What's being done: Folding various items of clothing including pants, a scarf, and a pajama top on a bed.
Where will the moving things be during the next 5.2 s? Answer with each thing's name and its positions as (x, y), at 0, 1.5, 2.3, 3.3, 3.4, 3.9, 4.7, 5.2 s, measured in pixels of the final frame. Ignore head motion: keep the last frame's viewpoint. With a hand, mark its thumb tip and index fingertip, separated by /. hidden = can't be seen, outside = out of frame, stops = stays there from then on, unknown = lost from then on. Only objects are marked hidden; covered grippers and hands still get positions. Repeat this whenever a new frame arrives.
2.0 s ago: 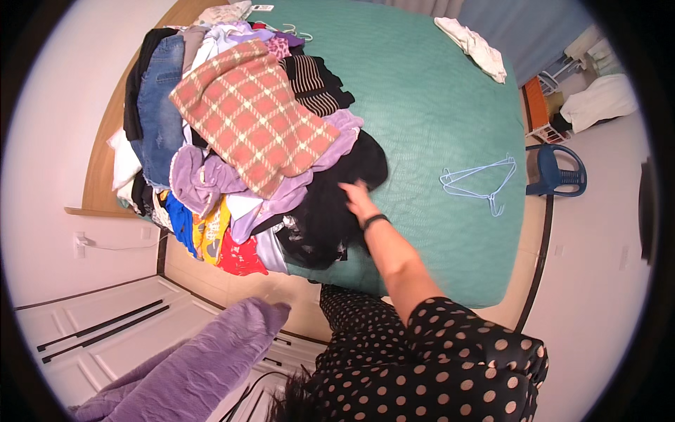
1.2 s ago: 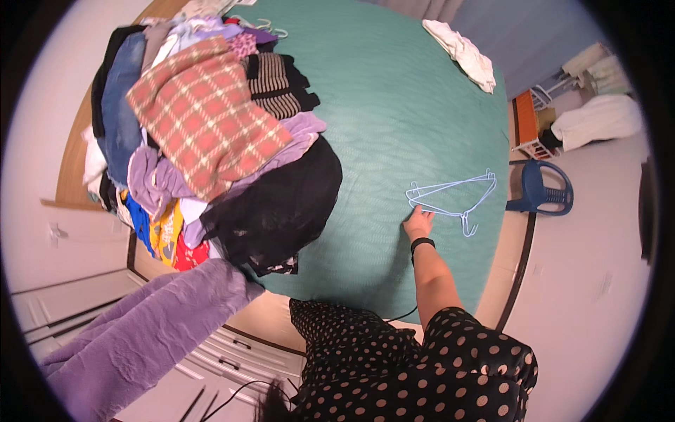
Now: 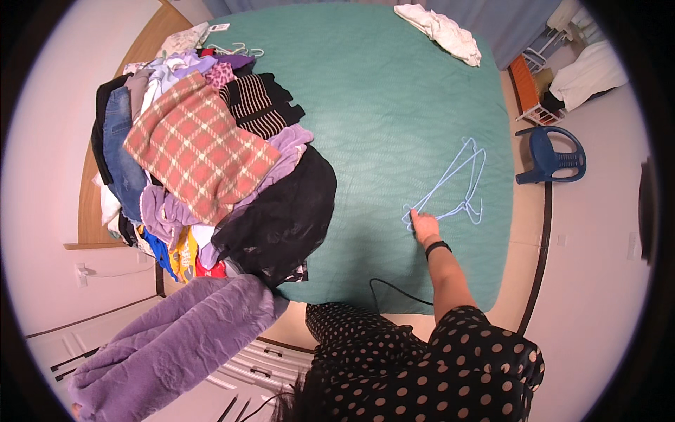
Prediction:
purple fleece pants: (179, 343) hidden outside (251, 418) (264, 414) outside outside outside
light blue wire hangers: (454, 188) (415, 136) stops
right hand: (417, 217)/(416, 211) (53, 210)/(45, 200) unknown

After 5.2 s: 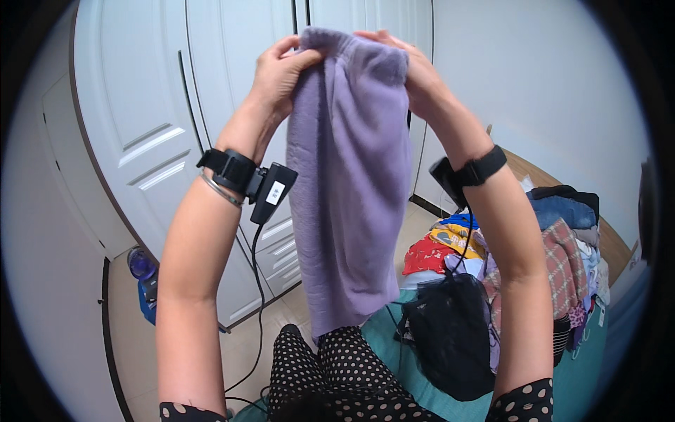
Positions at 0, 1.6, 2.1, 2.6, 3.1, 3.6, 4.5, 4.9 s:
purple fleece pants: (350, 174) (392, 164) (435, 178) (456, 277) (396, 351) (395, 352) (388, 344) (386, 342)
left hand: (323, 52)/(324, 38) (336, 274)/(325, 266) (364, 301)/(357, 291) (273, 247)/(274, 245) (273, 322)/(268, 318) (253, 341)/(252, 338) (257, 316)/(267, 329) (256, 323)/(257, 324)

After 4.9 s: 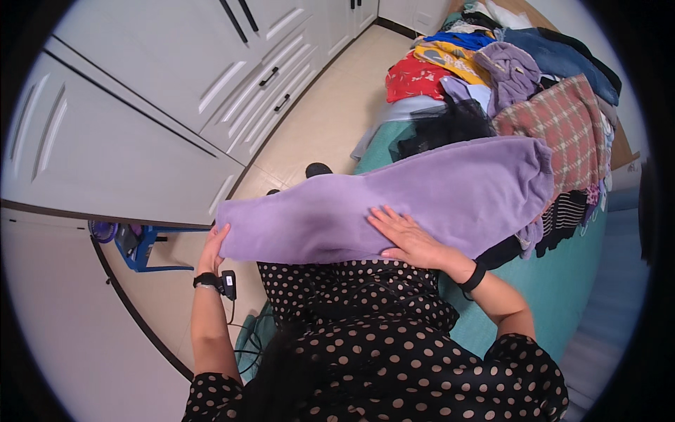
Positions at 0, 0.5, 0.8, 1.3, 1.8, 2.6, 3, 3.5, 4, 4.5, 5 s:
purple fleece pants: (390, 206) (376, 200) (380, 200) (396, 184) (437, 182) (476, 204) (464, 201) (466, 205) (472, 210) (470, 211) (449, 179)
left hand: (228, 223)/(232, 220) (174, 198)/(175, 187) (185, 181)/(190, 171) (176, 116)/(185, 110) (295, 82)/(296, 77) (463, 186)/(466, 152) (395, 177)/(381, 153) (404, 197)/(408, 195) (428, 215)/(452, 202) (414, 201)/(427, 175) (378, 146)/(388, 161)
right hand: (384, 258)/(370, 223) (477, 213)/(487, 192) (527, 199)/(547, 197) (575, 213)/(576, 213) (516, 242)/(536, 229) (507, 222)/(488, 206) (480, 215)/(488, 196) (481, 228)/(488, 224) (525, 260)/(531, 264) (541, 259)/(537, 252) (431, 206)/(441, 173)

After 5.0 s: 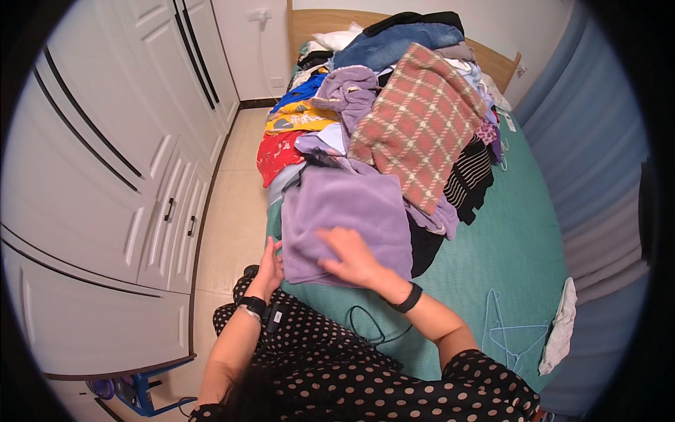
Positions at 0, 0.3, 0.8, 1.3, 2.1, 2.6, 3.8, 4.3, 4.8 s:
purple fleece pants: (346, 224) (345, 231) (338, 235) (387, 249) (494, 254) (500, 258) (523, 332) stops
pink plaid scarf: (420, 124) (420, 124) (420, 124) (420, 124) (420, 124) (420, 124) (340, 118) (334, 222) (339, 229)
left hand: (271, 235)/(288, 239) (298, 242)/(295, 238) (315, 240)/(317, 222) (361, 253)/(364, 230) (337, 251)/(336, 239) (291, 278)/(291, 268) (301, 226)/(257, 194) (232, 228)/(224, 208) (287, 237)/(277, 221)
right hand: (327, 264)/(321, 233) (358, 254)/(360, 233) (395, 243)/(400, 229) (443, 277)/(433, 264) (514, 270)/(533, 266) (479, 236)/(487, 228) outside (321, 161)/(319, 171) (354, 245)/(351, 238)

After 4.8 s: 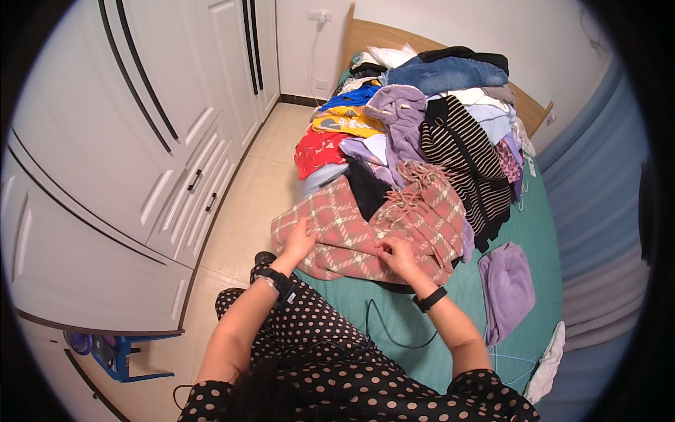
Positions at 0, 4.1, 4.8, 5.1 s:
pink plaid scarf: (364, 234) (398, 322) (380, 297) (357, 229)

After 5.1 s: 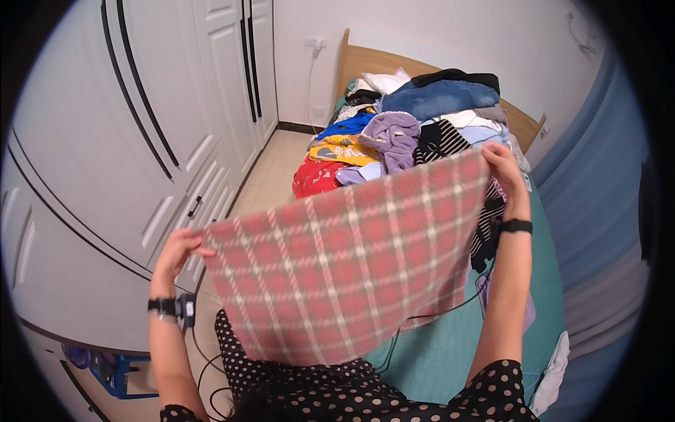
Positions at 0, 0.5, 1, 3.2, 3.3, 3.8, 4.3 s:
pink plaid scarf: (348, 258) (358, 262) (370, 263) (395, 239) (396, 239) (394, 214) (401, 223)
left hand: (197, 243)/(204, 236) (291, 337)/(296, 311) (264, 327)/(278, 310) (276, 120)/(274, 116) (279, 122)/(278, 119) (288, 72)/(282, 64) (302, 90)/(303, 77)
right hand: (488, 148)/(484, 148) (430, 295)/(424, 272) (457, 297)/(452, 302) (569, 198)/(564, 194) (567, 197)/(562, 194) (561, 183)/(555, 180) (556, 186)/(550, 187)

